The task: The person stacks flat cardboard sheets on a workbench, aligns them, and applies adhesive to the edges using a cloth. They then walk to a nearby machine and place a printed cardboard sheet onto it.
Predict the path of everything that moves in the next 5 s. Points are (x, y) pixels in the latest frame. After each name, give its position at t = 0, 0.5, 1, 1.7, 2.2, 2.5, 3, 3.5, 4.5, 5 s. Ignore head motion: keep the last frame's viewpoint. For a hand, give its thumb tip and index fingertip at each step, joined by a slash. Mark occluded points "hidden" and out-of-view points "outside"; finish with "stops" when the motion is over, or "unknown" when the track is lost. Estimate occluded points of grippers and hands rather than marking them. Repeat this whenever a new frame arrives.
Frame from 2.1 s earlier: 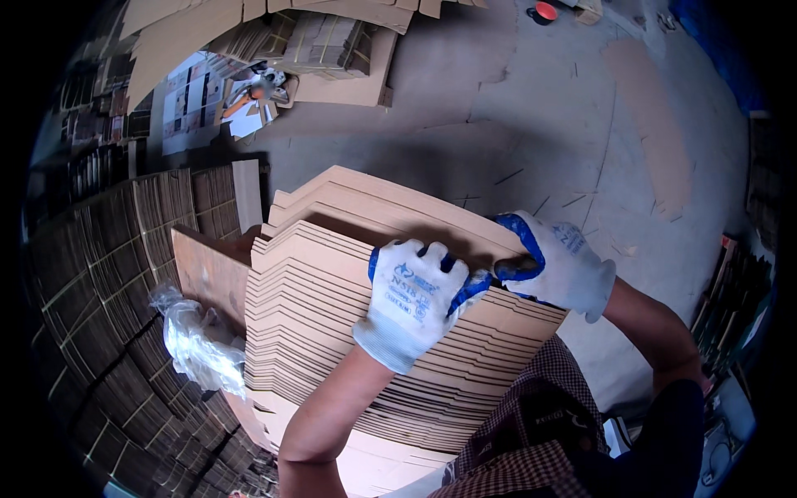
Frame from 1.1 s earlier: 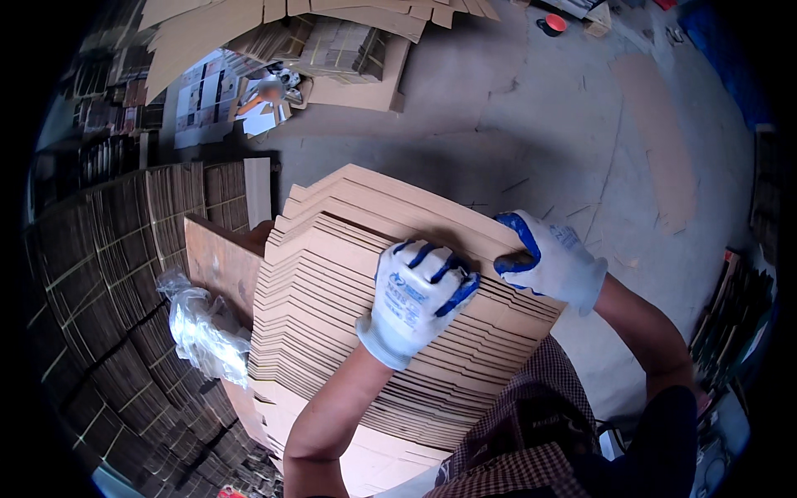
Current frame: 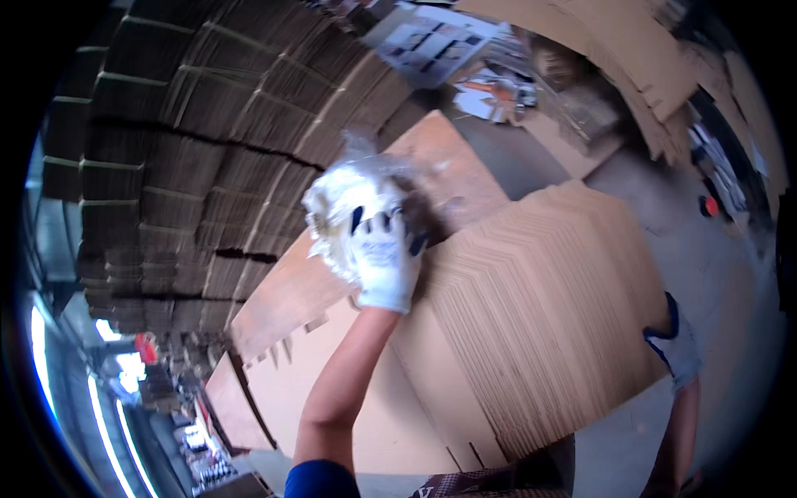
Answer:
stack of flat brown cardboard sheets: (511, 321) (545, 324) (563, 330) (556, 322) (550, 319) (549, 317) (550, 319) (557, 322) (544, 320) (541, 320)
left hand: (419, 235)/(402, 221) (612, 355)/(624, 337) (613, 341)/(631, 333) (618, 342)/(615, 321) (612, 345)/(611, 322) (605, 348)/(611, 325) (606, 346)/(620, 327) (613, 312)/(619, 288) (593, 344)/(616, 332) (591, 348)/(615, 336)
right hand: (646, 335)/(664, 294) (631, 344)/(654, 306) (622, 343)/(649, 303) (624, 350)/(653, 305) (626, 349)/(654, 305) (627, 349)/(656, 305) (626, 350)/(656, 306) stops

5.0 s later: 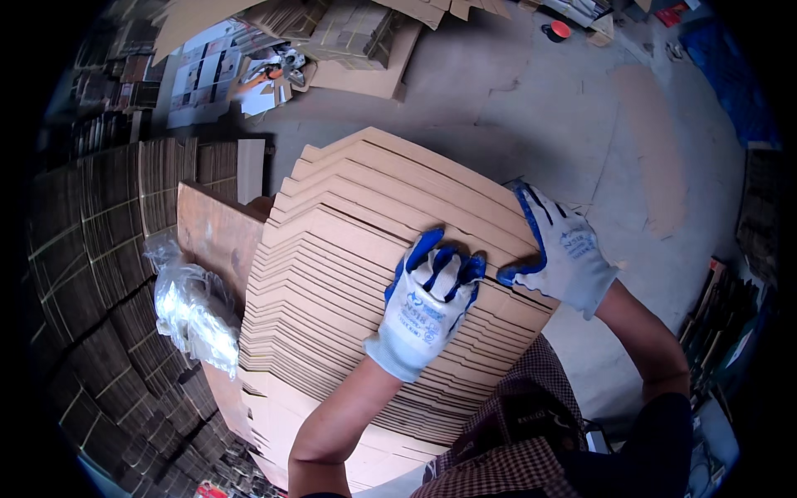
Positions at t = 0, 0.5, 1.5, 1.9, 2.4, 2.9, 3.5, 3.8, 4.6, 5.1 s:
stack of flat brown cardboard sheets: (376, 305) (388, 304) (376, 304) (376, 303) (377, 303) (374, 303) (371, 307) (381, 310) (391, 319) (387, 320)
left hand: (460, 294)/(478, 270) (462, 295)/(476, 273) (469, 293)/(480, 280) (468, 295)/(476, 288) (469, 305)/(471, 282) (464, 306)/(468, 298) (458, 297)/(467, 271) (376, 278)/(374, 252) (372, 272)/(371, 257) (375, 269)/(373, 252)
right hand: (507, 273)/(526, 189) (504, 273)/(523, 187) (506, 282)/(520, 196) (506, 283)/(520, 198) (507, 286)/(518, 196) (504, 284)/(521, 198) (502, 284)/(518, 195) (515, 285)/(530, 219) (499, 376)/(515, 341) (506, 351)/(513, 331)

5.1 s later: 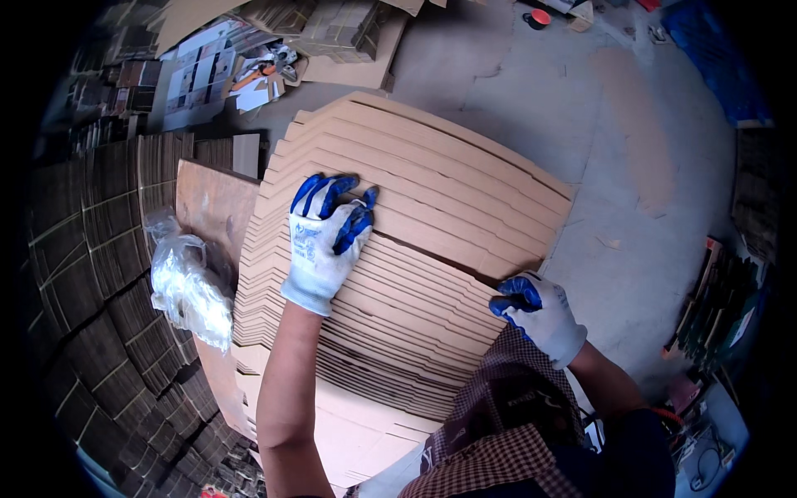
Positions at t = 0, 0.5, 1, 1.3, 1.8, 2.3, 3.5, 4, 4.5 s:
stack of flat brown cardboard sheets: (377, 276) (384, 269) (374, 271) (365, 276) (355, 279) (357, 282) (351, 285) (349, 287) (344, 292)
left hand: (364, 225)/(361, 207) (366, 223)/(361, 207) (364, 225)/(356, 201) (449, 315)/(430, 241) (444, 327)/(424, 249) (441, 327)/(422, 250) (430, 340)/(408, 269) (426, 351)/(404, 277) (425, 351)/(403, 281)
right hand: (500, 309)/(506, 288) (506, 306)/(508, 291) (505, 275)/(514, 255) (466, 263)/(477, 240) (470, 266)/(484, 231) (459, 275)/(469, 246) (452, 279)/(463, 251) (451, 280)/(465, 253) (444, 293)/(460, 256)

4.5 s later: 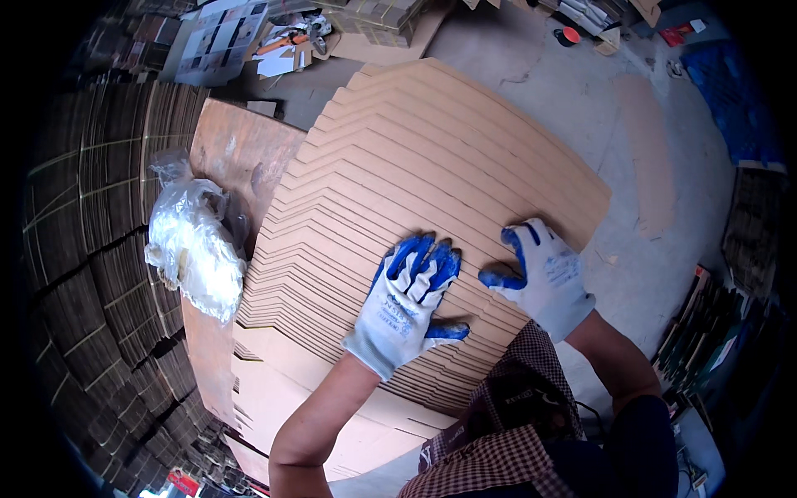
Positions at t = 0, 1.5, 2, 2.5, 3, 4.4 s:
stack of flat brown cardboard sheets: (396, 259) (405, 277) (405, 277) (402, 280) (412, 304) (396, 290)
left hand: (469, 331)/(459, 253) (463, 339)/(453, 261) (461, 338)/(452, 259) (454, 349)/(444, 272) (339, 392)/(305, 304) (442, 354)/(419, 286)
right hand: (492, 272)/(511, 236) (489, 272)/(505, 226) (484, 280)/(497, 241) (484, 279)/(497, 241) (431, 388)/(441, 339) (459, 302)/(462, 281)

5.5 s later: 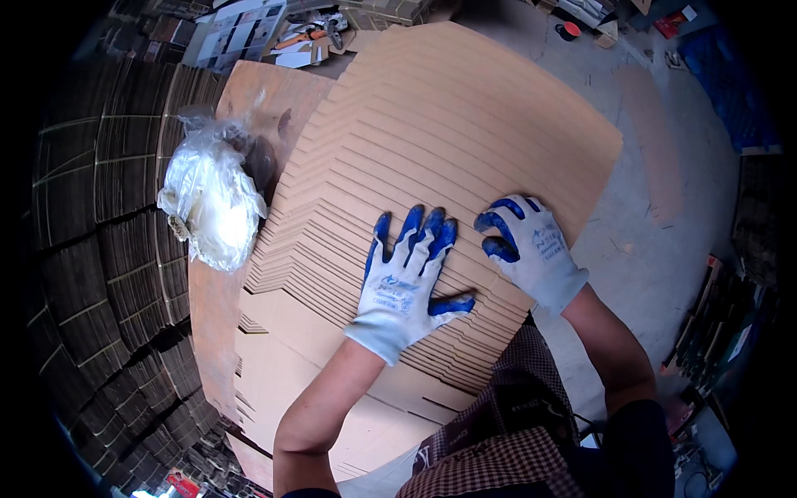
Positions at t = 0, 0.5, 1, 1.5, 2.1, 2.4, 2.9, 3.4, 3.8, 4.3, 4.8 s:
left hand: (472, 307)/(450, 224) (467, 310)/(446, 226) (446, 302)/(436, 237) unknown
right hand: (489, 240)/(488, 221) (482, 253)/(484, 223) (487, 256)/(488, 227) (496, 352)/(513, 319) (480, 298)/(493, 268) (484, 295)/(496, 266) (481, 294)/(493, 268) (479, 293)/(491, 267) (479, 293)/(490, 267) (501, 352)/(511, 322) (513, 330)/(520, 308)

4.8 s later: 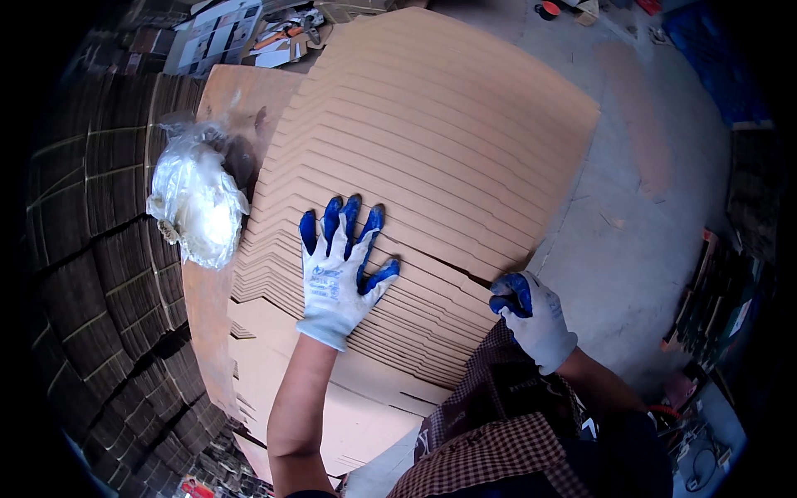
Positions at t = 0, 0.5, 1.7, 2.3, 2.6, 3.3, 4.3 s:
stack of flat brown cardboard sheets: (392, 228) (392, 226) (383, 231) (374, 240) (379, 236) (370, 243) (365, 249)
left hand: (392, 265)/(378, 208) (396, 261)/(382, 210) (413, 282)/(387, 217) (422, 342)/(394, 270) unknown
right hand: (500, 308)/(506, 286) (503, 298)/(510, 275) (471, 248)/(482, 222) (425, 285)/(440, 260) stops

